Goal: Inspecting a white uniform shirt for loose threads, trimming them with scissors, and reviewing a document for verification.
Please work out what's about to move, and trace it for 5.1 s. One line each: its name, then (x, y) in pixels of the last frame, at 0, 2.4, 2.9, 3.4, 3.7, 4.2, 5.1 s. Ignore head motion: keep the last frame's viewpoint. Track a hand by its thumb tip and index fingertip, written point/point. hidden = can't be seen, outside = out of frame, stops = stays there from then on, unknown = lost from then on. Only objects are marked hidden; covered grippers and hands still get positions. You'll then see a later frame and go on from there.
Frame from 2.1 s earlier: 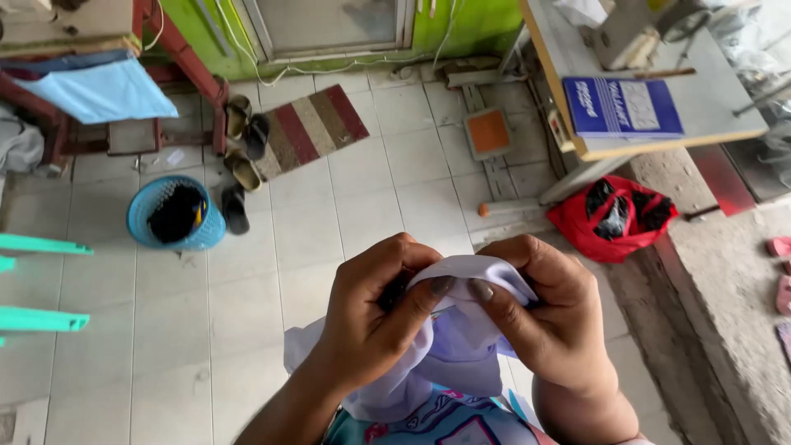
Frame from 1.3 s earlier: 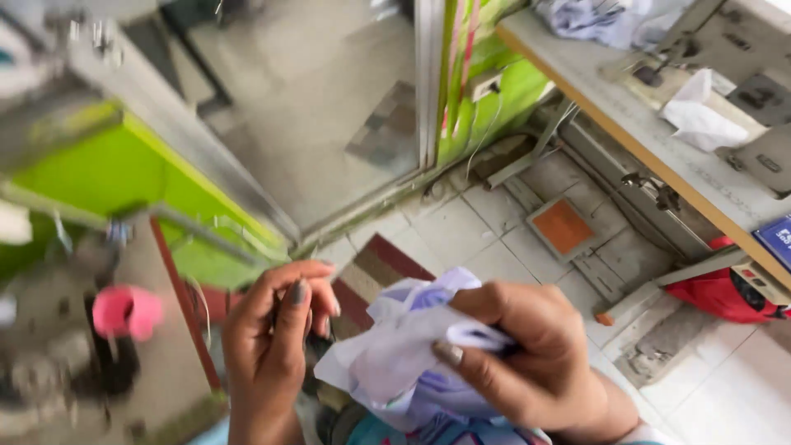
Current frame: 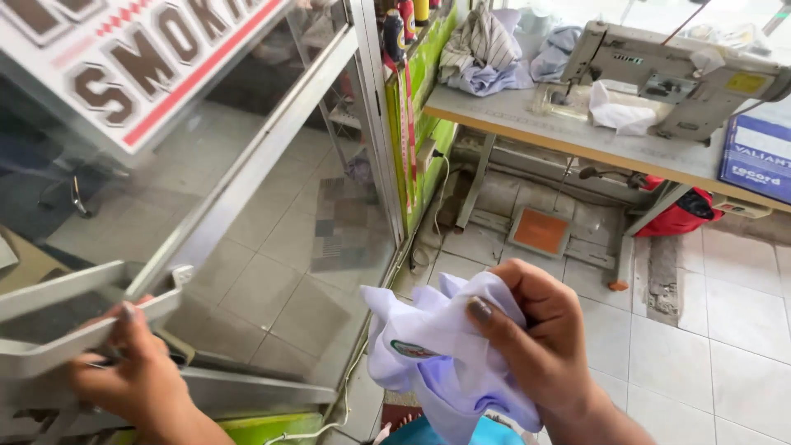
white uniform shirt with green badge: (455, 352) outside (380, 433) (455, 383) (552, 368) outside outside
metal-framed glass door: (222, 204) hidden hidden (256, 192) (256, 192) hidden hidden
right hand: (471, 305)/(482, 314) (411, 420)/(430, 424) (394, 415)/(414, 419) (508, 340)/(505, 343) (613, 371)/(603, 374) outside outside

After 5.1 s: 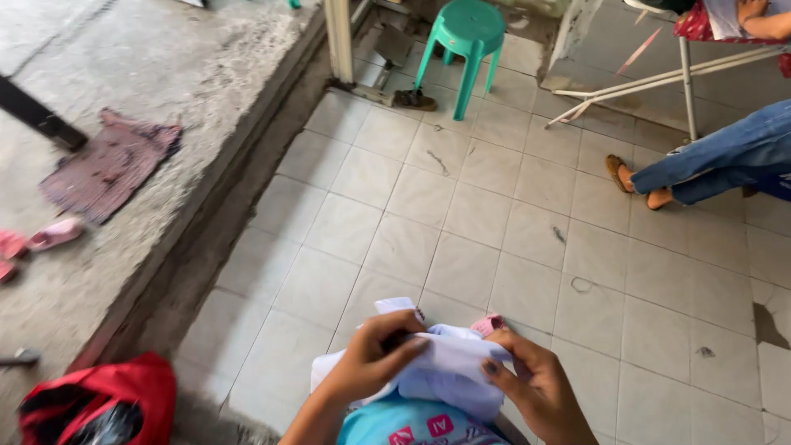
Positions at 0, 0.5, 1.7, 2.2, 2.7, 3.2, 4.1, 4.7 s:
white uniform shirt with green badge: (433, 365) (427, 24) hidden outside outside outside outside outside
black thread snips: hidden (388, 6) hidden hidden hidden hidden outside outside
left hand: (425, 338)/(420, 349) (409, 1)/(409, 9) outside/(341, 3) outside/(358, 9) outside/(362, 6) outside/(350, 24) outside outside
right hand: (484, 359)/(475, 364) (441, 50)/(451, 57) unknown

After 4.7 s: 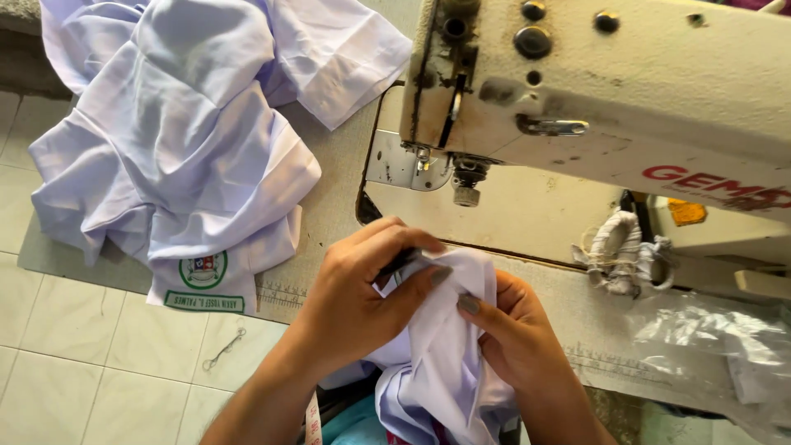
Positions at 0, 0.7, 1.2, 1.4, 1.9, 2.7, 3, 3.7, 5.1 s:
white uniform shirt with green badge: (439, 340) (418, 320) (418, 321) (417, 321) (419, 324) (414, 332) stops
black thread snips: (395, 265) (369, 307) (376, 303) (375, 303) (375, 304) (373, 309) (373, 307) (376, 299) (381, 295)
left hand: (440, 268)/(436, 244) (372, 314)/(370, 289) (377, 312)/(373, 290) (379, 312)/(374, 290) (375, 312)/(373, 290) (371, 315)/(367, 299) (370, 313)/(368, 298) (374, 306)/(371, 290) (377, 304)/(375, 292)
right hand: (461, 304)/(449, 284) (418, 307)/(424, 293) (414, 308)/(422, 300) (414, 307)/(422, 300) (415, 305)/(422, 298) (407, 311)/(413, 303) (405, 309)/(411, 305) (404, 317)/(409, 309) (410, 307)/(415, 302)

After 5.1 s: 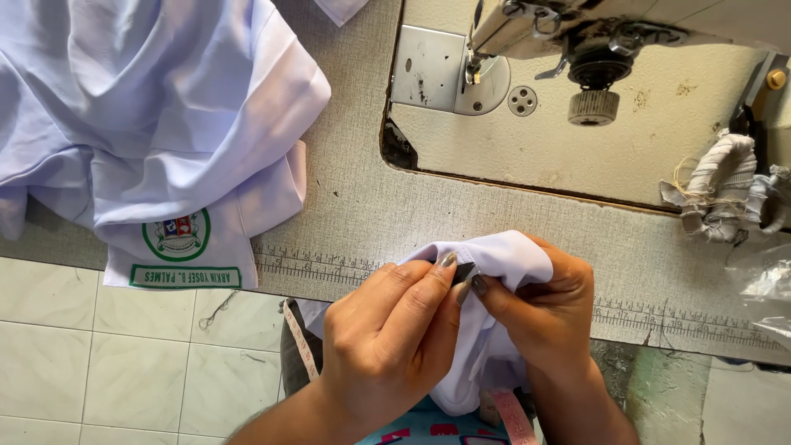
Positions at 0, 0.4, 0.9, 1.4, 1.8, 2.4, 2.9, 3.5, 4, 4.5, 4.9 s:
black thread snips: (460, 273) (457, 282) (459, 277) (463, 292) (465, 291) (471, 288) (460, 287) (453, 314) (437, 258) (455, 271) (456, 267)
left hand: (456, 287)/(450, 269) (453, 291)/(449, 273) (447, 285)/(448, 279) (462, 301)/(456, 276) (466, 300)/(457, 275) (465, 294)/(455, 283) (470, 287)/(459, 287) (429, 283)/(460, 259) (461, 269)/(449, 232) (455, 290)/(442, 264) (454, 284)/(442, 263)
right hand: (476, 279)/(483, 273) (473, 278)/(479, 274) (476, 278)/(479, 270) (482, 281)/(487, 271) (481, 280)/(487, 276) (480, 283)/(483, 278) (484, 287)/(485, 278) (478, 280)/(476, 270) (477, 266)/(475, 256) (473, 264)/(476, 262) (472, 265)/(476, 264)

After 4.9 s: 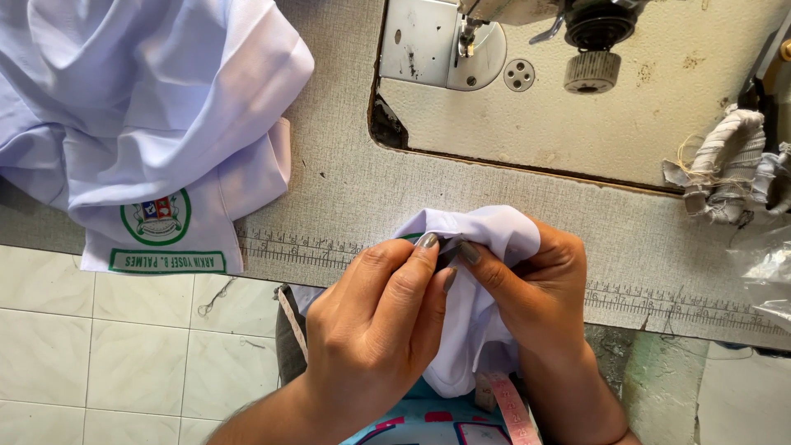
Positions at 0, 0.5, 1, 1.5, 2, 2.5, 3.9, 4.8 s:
white uniform shirt with green badge: (472, 299) (470, 300) (466, 300) (468, 301) (459, 309) (457, 301) (465, 303) (460, 307)
black thread snips: (445, 252) (445, 248) (443, 246) (446, 241) (432, 227) (424, 244) (432, 251) (442, 238)
left hand: (443, 271)/(431, 248) (445, 259)/(431, 254) (439, 257)/(428, 263) (439, 257)/(433, 251) (435, 235)/(423, 244) (407, 245)/(419, 222) (422, 260)/(426, 239) (435, 246)/(431, 244)

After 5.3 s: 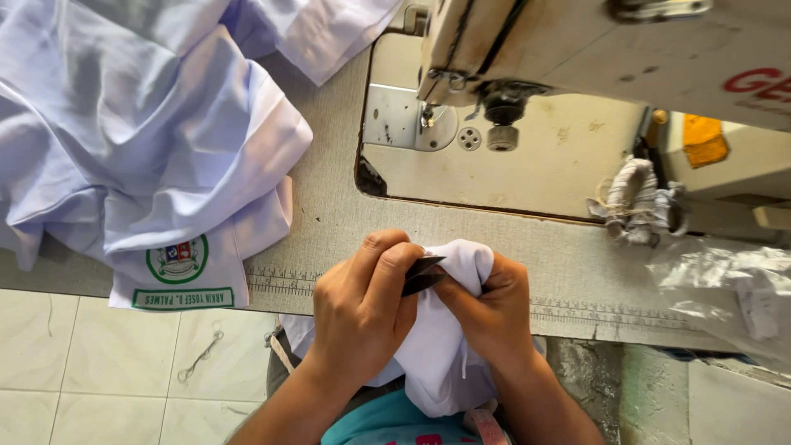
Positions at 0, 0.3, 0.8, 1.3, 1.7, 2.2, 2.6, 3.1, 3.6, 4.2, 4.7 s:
white uniform shirt with green badge: (439, 331) (510, 443) outside (419, 308) (412, 282) (431, 259) (421, 263) (423, 269) (432, 296) (430, 303) (427, 305)
black thread snips: (420, 274) (564, 433) outside (380, 213) (379, 206) (397, 222) (380, 205) (385, 198) (416, 246) (403, 233) (400, 228)
left hand: (404, 270)/(418, 254) (515, 396)/(538, 358) outside (379, 220)/(381, 201) (406, 192)/(406, 210) (411, 214)/(413, 201) (409, 192)/(410, 213) (416, 191)/(412, 198) (418, 253)/(419, 226) (405, 234)/(399, 225) (404, 229)/(398, 220)
right hand: (437, 278)/(449, 290) (508, 329)/(517, 330) (533, 320)/(570, 371) (407, 220)/(438, 257) (415, 221)/(435, 249) (421, 226)/(429, 241) (419, 221)/(436, 246) (425, 223)/(436, 245) (430, 243)/(440, 264) (427, 244)/(438, 263) (426, 238)/(435, 259)

